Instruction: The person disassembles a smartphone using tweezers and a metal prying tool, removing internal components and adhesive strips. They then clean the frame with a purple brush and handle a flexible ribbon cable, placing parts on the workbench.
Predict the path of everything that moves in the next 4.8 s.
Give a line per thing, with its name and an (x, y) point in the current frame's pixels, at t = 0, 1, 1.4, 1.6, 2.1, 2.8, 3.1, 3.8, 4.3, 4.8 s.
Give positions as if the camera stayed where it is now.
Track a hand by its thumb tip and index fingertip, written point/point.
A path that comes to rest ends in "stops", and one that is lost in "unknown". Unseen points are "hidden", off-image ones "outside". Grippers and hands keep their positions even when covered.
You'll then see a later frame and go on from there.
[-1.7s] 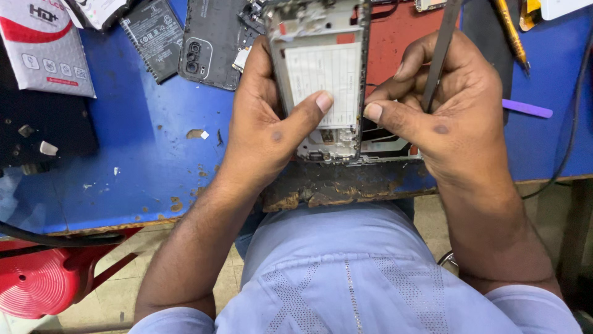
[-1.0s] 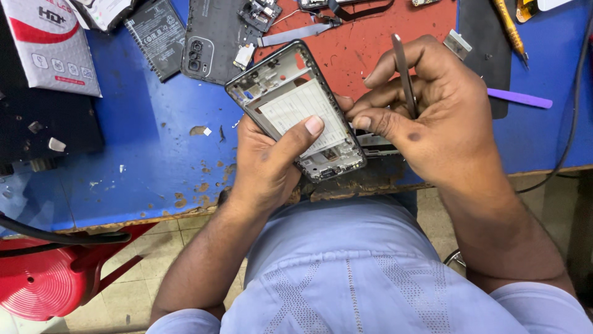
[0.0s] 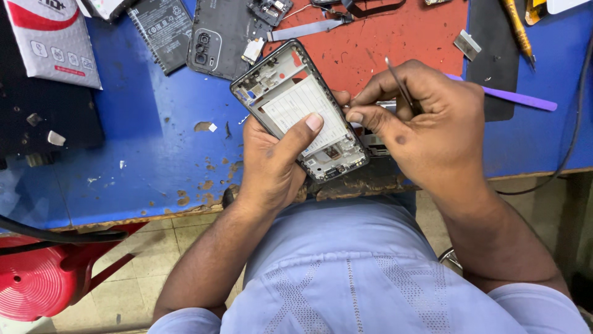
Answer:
phone frame with white label: (299, 111) (293, 116) (291, 120) (296, 111) (319, 128) (311, 119) (312, 121) (307, 124) (305, 117) (306, 111)
metal tweezers: (402, 89) (415, 85) (438, 78) (423, 101) (387, 127) (388, 132) (385, 133) (364, 143) (414, 87) (412, 96)
small flex cable with button: (347, 109) (350, 109) (365, 103) (359, 107) (343, 120) (338, 120) (338, 123) (331, 122) (362, 111) (357, 126)
left hand: (315, 119)/(315, 86) (310, 123)/(317, 93) (305, 115)/(257, 57) (307, 111)/(244, 44) (337, 126)/(334, 113) (330, 128)/(327, 120) (328, 129)/(327, 121) (322, 128)/(323, 120) (310, 121)/(298, 90) (308, 114)/(227, 47)
right hand: (353, 105)/(367, 99) (356, 115)/(364, 101) (371, 104)/(380, 86) (367, 104)/(371, 88) (350, 119)/(354, 108) (348, 125)/(354, 111) (346, 127)/(353, 113) (338, 131)/(342, 118) (370, 111)/(375, 109) (368, 118)/(374, 120)

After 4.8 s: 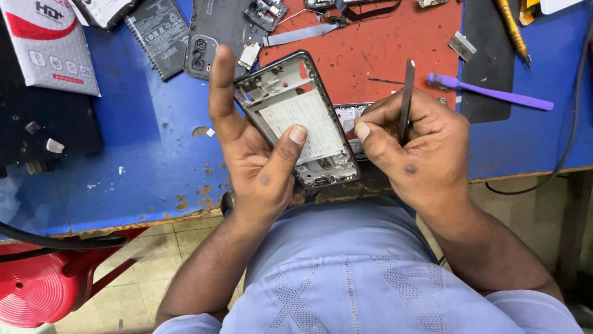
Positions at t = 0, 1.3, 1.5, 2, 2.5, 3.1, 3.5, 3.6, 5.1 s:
metal tweezers: (406, 104) (390, 98) (388, 98) (385, 100) (385, 102) (383, 105) (383, 104) (382, 103) (426, 68)
small flex cable with button: (351, 135) (350, 133) hidden hidden hidden hidden hidden hidden (322, 137)
left hand: (301, 124)/(217, 56) (304, 134)/(231, 70) (306, 137)/(238, 77) (305, 137)/(240, 81) (304, 134)/(219, 66) (303, 136)/(222, 85) (301, 136)/(222, 82) (300, 134)/(219, 81) (292, 125)/(227, 59)
right hand: (362, 126)/(368, 128) (360, 132)/(363, 134) (360, 135)/(361, 136) (359, 136)/(357, 135) (357, 136)/(356, 133) (343, 137)/(351, 124) (347, 133)/(349, 125) (352, 132)/(350, 128) (376, 104)/(377, 84)

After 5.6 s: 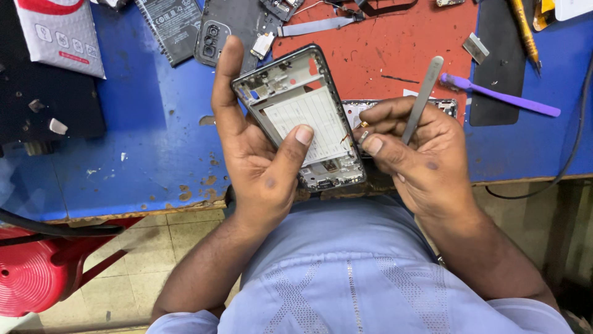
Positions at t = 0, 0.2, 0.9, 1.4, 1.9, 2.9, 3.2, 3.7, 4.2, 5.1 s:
metal tweezers: (421, 102) (426, 101) (423, 115) (413, 133) (419, 119) (419, 109) (412, 102) (413, 103) (411, 107) (391, 112)
small flex cable with button: (359, 135) (357, 133) (356, 136) (355, 142) (354, 145) (352, 141) (352, 141) (351, 138) (348, 143) (346, 141)
left hand: (308, 126)/(226, 49) (306, 129)/(224, 51) (306, 126)/(224, 48) (308, 133)/(231, 56) (308, 130)/(242, 51) (302, 127)/(230, 48) (301, 127)/(230, 49) (298, 127)/(228, 52) (297, 125)/(230, 53) (296, 128)/(220, 52)
right hand: (371, 141)/(373, 115) (373, 136)/(375, 116) (369, 142)/(372, 121) (366, 148)/(365, 126) (367, 150)/(368, 134) (365, 145)/(360, 129) (362, 145)/(359, 124) (366, 142)/(359, 127) (361, 150)/(355, 124) (358, 145)/(353, 139)

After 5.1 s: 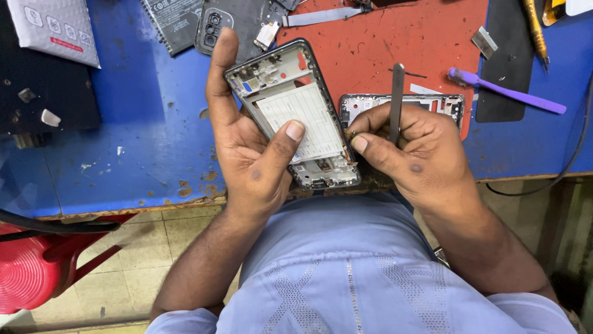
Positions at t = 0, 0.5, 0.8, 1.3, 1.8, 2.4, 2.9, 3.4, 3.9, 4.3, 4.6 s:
phone frame with white label: (294, 115) (290, 114) (290, 112) (308, 124) (340, 172) (327, 170) (325, 167) (324, 163) (331, 151) stops
metal tweezers: (396, 107) (425, 86) (400, 64) (392, 50) stops
purple toothbrush: (507, 91) (507, 91) (507, 91) (507, 91) (507, 91) (484, 83) (474, 93) (411, 129) (423, 109) (395, 88) (394, 84)
small flex cable with button: (349, 136) (338, 136) (338, 135) (357, 123) (353, 158) (339, 150) (335, 147) (336, 140) (347, 126) (343, 125) (340, 125)
left hand: (299, 121)/(220, 40) (294, 121)/(220, 42) (294, 117)/(218, 46) (277, 119)/(196, 47) (333, 158)/(332, 151) (329, 152)/(330, 150) (322, 146)/(325, 142) (325, 137)/(324, 135) (335, 120)/(329, 123) (328, 114)/(327, 115) (329, 112)/(326, 112)
right hand: (362, 141)/(356, 134) (399, 103)/(390, 107) (398, 72)/(408, 56) (374, 151)/(393, 105) (377, 172)/(389, 138) (419, 119)/(433, 87) (464, 95)/(466, 81) (381, 142)/(378, 110) (387, 125)/(390, 92) (380, 106)/(376, 90) (370, 106)/(379, 104)

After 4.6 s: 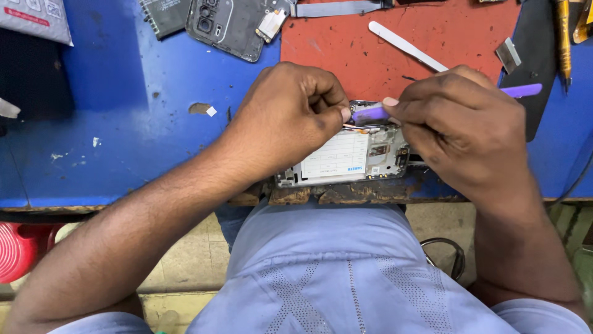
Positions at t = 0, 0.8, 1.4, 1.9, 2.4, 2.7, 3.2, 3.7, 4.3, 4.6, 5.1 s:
phone frame with white label: (337, 156) (335, 155) (336, 157) (336, 158) (337, 157) (339, 156) (343, 156) (346, 152) (350, 154) (350, 155) (353, 160)
purple toothbrush: (445, 102) (437, 100) (458, 95) (444, 110) (439, 101) (479, 88) (486, 87) (497, 85) (515, 82) stops
thin metal prying strip: (433, 95) (433, 95) (433, 95) (433, 95) (433, 95) (433, 95) (433, 95) (433, 95) (428, 94) (429, 93) (382, 126)
left hand: (343, 113)/(338, 112) (336, 117)/(338, 115) (339, 116)/(337, 115) (342, 118)/(341, 115) (340, 121)/(337, 119) (344, 125)/(337, 121) (344, 128)/(339, 118) (342, 124)/(340, 112) (348, 126)/(343, 116) stops
right hand: (389, 111)/(400, 111) (402, 116)/(401, 105) (401, 110)/(401, 104) (400, 112)/(401, 101) (408, 94)/(409, 86) (462, 93)/(463, 80) (465, 94)/(462, 78) (456, 94)/(456, 87) (444, 92)/(444, 90) (440, 96)/(451, 94) (388, 133)/(406, 125)

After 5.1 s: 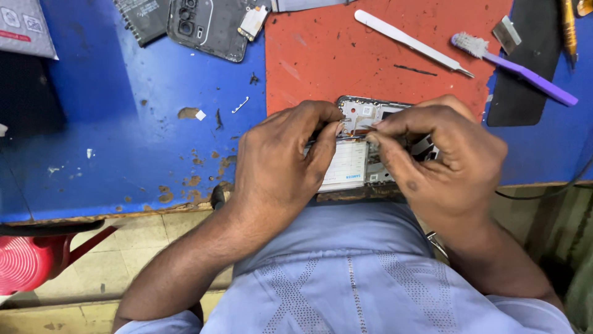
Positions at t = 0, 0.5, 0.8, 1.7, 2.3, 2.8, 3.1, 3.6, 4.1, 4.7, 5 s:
phone frame with white label: (343, 164) (344, 164) (346, 163) (349, 162) (348, 162) (350, 163) (348, 162) (358, 161) (339, 164) stops
thin metal prying strip: (371, 128) (355, 130) (356, 128) (358, 130) (355, 130) (359, 130) (355, 130) (394, 117) (349, 132) (347, 127) (346, 126)
left hand: (337, 128)/(333, 115) (339, 128)/(334, 116) (340, 129)/(335, 117) (342, 126)/(339, 116) (342, 127)/(340, 117) (342, 126)/(340, 118) (342, 125)/(339, 117) (341, 128)/(338, 117) (327, 128)/(320, 119) (328, 130)/(323, 124) (327, 129)/(322, 124)
right hand: (379, 134)/(397, 125) (359, 133)/(368, 129) (359, 134)/(370, 130) (366, 137)/(375, 134) (363, 136)/(374, 136) (363, 137)/(376, 136) (364, 137)/(374, 135) (401, 119)/(414, 110) (353, 139)/(362, 135) (345, 134)/(359, 129) (347, 135)/(359, 129)

